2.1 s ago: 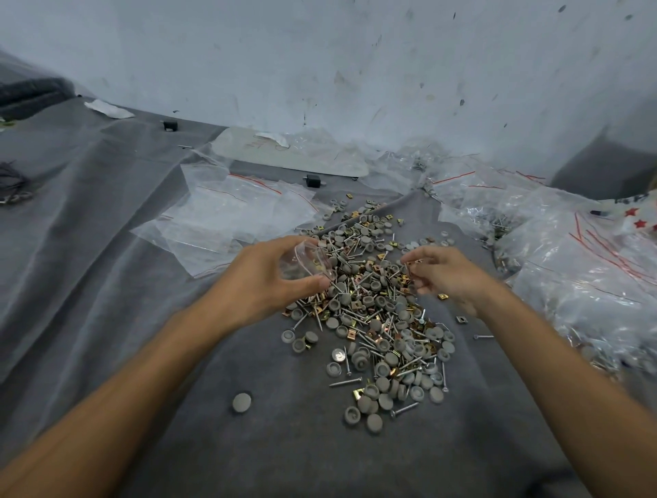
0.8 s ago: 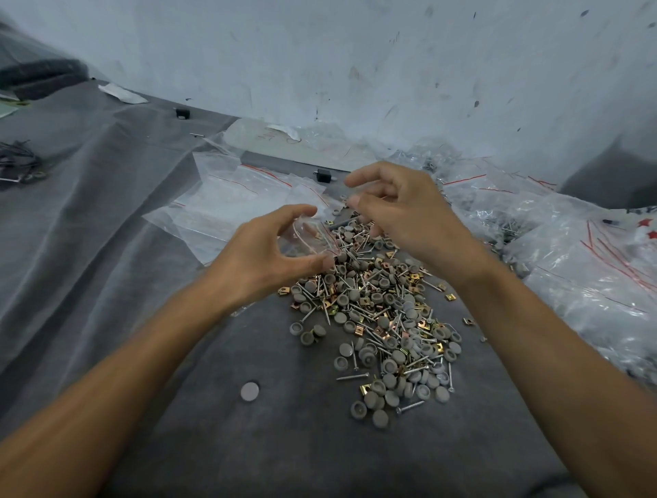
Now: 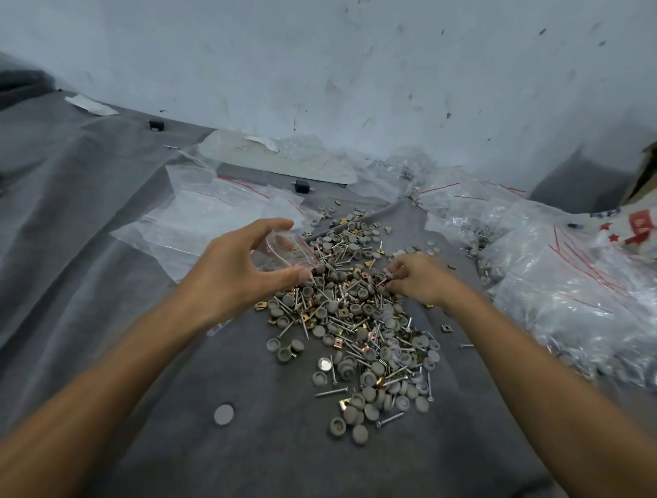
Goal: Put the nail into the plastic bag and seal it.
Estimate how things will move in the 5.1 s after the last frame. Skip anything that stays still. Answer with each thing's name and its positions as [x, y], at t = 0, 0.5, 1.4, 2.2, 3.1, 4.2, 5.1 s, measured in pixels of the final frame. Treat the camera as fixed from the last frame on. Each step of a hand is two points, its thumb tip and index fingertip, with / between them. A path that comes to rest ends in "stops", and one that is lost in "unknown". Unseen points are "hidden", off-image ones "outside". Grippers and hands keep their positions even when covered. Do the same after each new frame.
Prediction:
clear zip bag with red stripe: [281, 257] [281, 259] [283, 262] [283, 263] [283, 260] [280, 259] [260, 273]
square brass nut: hidden hidden [380, 256] [328, 230] [317, 246] hidden hidden
left hand: [311, 277]/[297, 219] [311, 278]/[297, 224] [312, 282]/[303, 231] [315, 283]/[303, 231] [311, 281]/[299, 232] [309, 278]/[297, 226] [287, 243]/[275, 206]
right hand: [387, 288]/[390, 277] [387, 291]/[391, 279] [384, 259]/[376, 261] [333, 242]/[327, 234] [322, 253]/[312, 229] [328, 238]/[324, 242] [327, 294]/[317, 295]

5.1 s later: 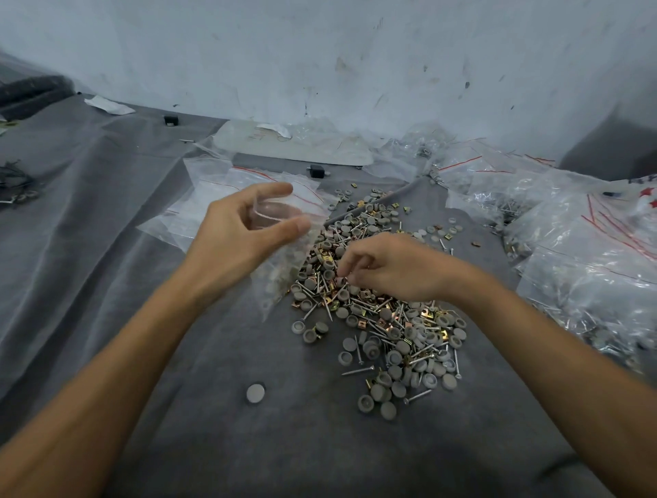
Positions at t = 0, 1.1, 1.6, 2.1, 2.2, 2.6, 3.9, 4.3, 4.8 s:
clear zip bag with red stripe: [281, 257] [228, 214] [229, 224] [246, 239] [252, 247] [290, 261] [302, 247] [298, 243] [296, 244]
left hand: [306, 225]/[292, 190] [217, 154]/[226, 156] [223, 164]/[226, 156] [258, 189]/[250, 170] [271, 197]/[262, 176] [321, 245]/[309, 204] [328, 263]/[315, 205] [329, 260]/[313, 201] [326, 257]/[312, 202]
right hand: [348, 275]/[339, 277] [323, 297]/[312, 290] [303, 301]/[313, 289] [308, 306]/[320, 291] [311, 296]/[328, 292] [372, 244]/[382, 251] [330, 225]/[324, 214] [375, 306]/[376, 302] [366, 289]/[370, 286]

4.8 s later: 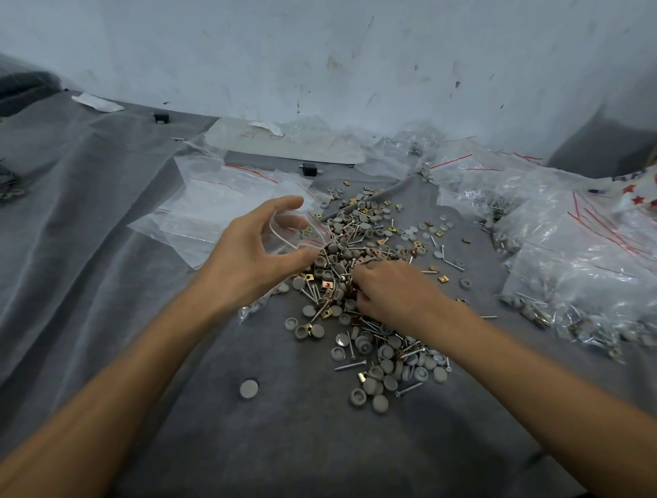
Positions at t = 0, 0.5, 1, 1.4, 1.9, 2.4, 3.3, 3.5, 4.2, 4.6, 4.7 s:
clear zip bag with red stripe: [288, 241] [289, 240] [287, 239] [289, 239] [292, 240] [291, 240] [272, 241] [277, 241] [291, 259] [289, 238] [258, 226]
silver nails: hidden [371, 257] [363, 274] [368, 261] [343, 204] [312, 218] hidden hidden hidden hidden hidden
left hand: [318, 253]/[304, 199] [317, 250]/[301, 197] [317, 248]/[299, 195] [316, 249]/[300, 195] [318, 252]/[304, 200] [316, 255]/[303, 199] [259, 216]/[249, 196] [250, 201]/[248, 200] [280, 214]/[280, 217] [243, 196]/[242, 199] [218, 185]/[217, 189]
right hand: [359, 285]/[362, 283] [368, 259]/[381, 268] [360, 277]/[358, 271] [362, 263]/[371, 267] [343, 218]/[340, 214] [316, 230]/[310, 224] [296, 229]/[308, 230] [292, 218]/[309, 222] [289, 217]/[300, 219] [354, 200]/[362, 205] [388, 199]/[394, 206]

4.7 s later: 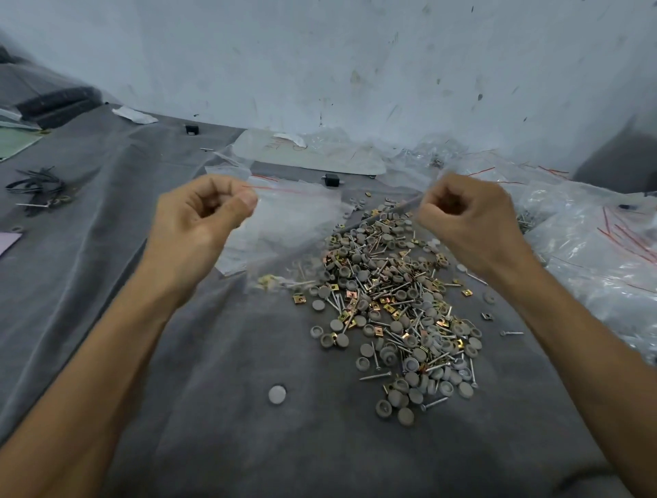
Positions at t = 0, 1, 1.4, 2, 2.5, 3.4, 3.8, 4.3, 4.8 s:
clear zip bag with red stripe: [292, 236] [306, 255] [315, 280] [323, 267] [399, 263] outside hidden hidden hidden
clear zip bag with red stripe: hidden hidden hidden hidden hidden hidden hidden [269, 205] [294, 211]
left hand: [255, 197]/[255, 201] [276, 215]/[274, 219] [325, 240]/[324, 226] [297, 225]/[292, 236] [261, 208]/[261, 221] [244, 216]/[240, 217] [263, 245]/[268, 248] [274, 215]/[252, 202] [269, 205]/[261, 209]
right hand: [417, 213]/[423, 220] [347, 224]/[347, 229] [330, 239]/[333, 242] [354, 230]/[361, 242] [432, 223]/[437, 237] [645, 282]/outside [477, 268]/[472, 260] [403, 285]/[398, 278] [415, 276]/[410, 273]

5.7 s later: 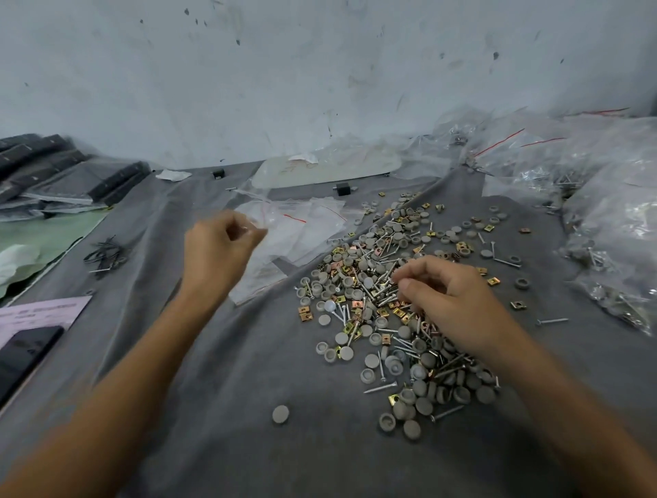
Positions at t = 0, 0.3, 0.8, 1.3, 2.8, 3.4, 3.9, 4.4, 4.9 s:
clear zip bag with red stripe: [269, 228] [354, 299] [375, 287] [361, 314] [288, 290] [302, 301] [297, 298] [296, 302] [305, 307]
left hand: [260, 229]/[253, 240] [356, 312]/[347, 312] [336, 302]/[310, 283] [333, 294]/[340, 309] [323, 320]/[304, 259] [333, 335]/[320, 267] [325, 325]/[311, 266] [324, 331]/[314, 267] [341, 337]/[328, 276]
right hand: [400, 281]/[391, 280] [376, 281]/[371, 309] [425, 272]/[428, 275] [368, 312]/[356, 304] [277, 410]/[275, 404] [346, 289]/[346, 272] [316, 357]/[302, 332] [356, 287]/[346, 280] [327, 295]/[314, 272]

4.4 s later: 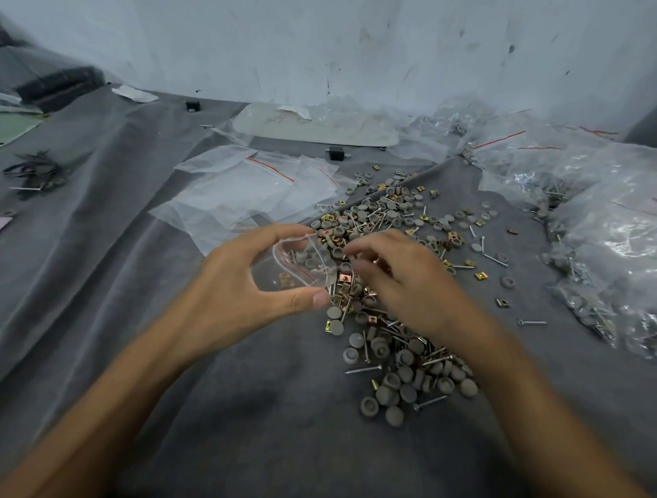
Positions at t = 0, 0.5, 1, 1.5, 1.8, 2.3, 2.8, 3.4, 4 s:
clear zip bag with red stripe: [292, 266] [305, 272] [304, 268] [303, 269] [305, 271] [307, 274] [307, 274] [307, 276] [299, 262]
round gray plastic cap: [335, 328] [335, 328] [352, 305] [370, 284] [380, 271] [377, 256] hidden hidden hidden
round gray plastic cap: hidden hidden hidden [360, 338] [360, 338] [360, 338] [360, 338] [361, 337] [360, 260]
left hand: [325, 304]/[316, 229] [344, 313]/[336, 242] [341, 304]/[330, 234] [342, 300]/[330, 234] [344, 306]/[331, 233] [347, 308]/[333, 237] [346, 307]/[330, 239] [343, 314]/[333, 240] [332, 296]/[317, 230]
right hand: [355, 260]/[342, 250] [328, 264]/[318, 235] [330, 342]/[327, 308] [338, 305]/[344, 305] [371, 279]/[374, 275] [372, 261]/[375, 268] [343, 273]/[335, 260] [359, 338]/[365, 329] [359, 254]/[357, 249]

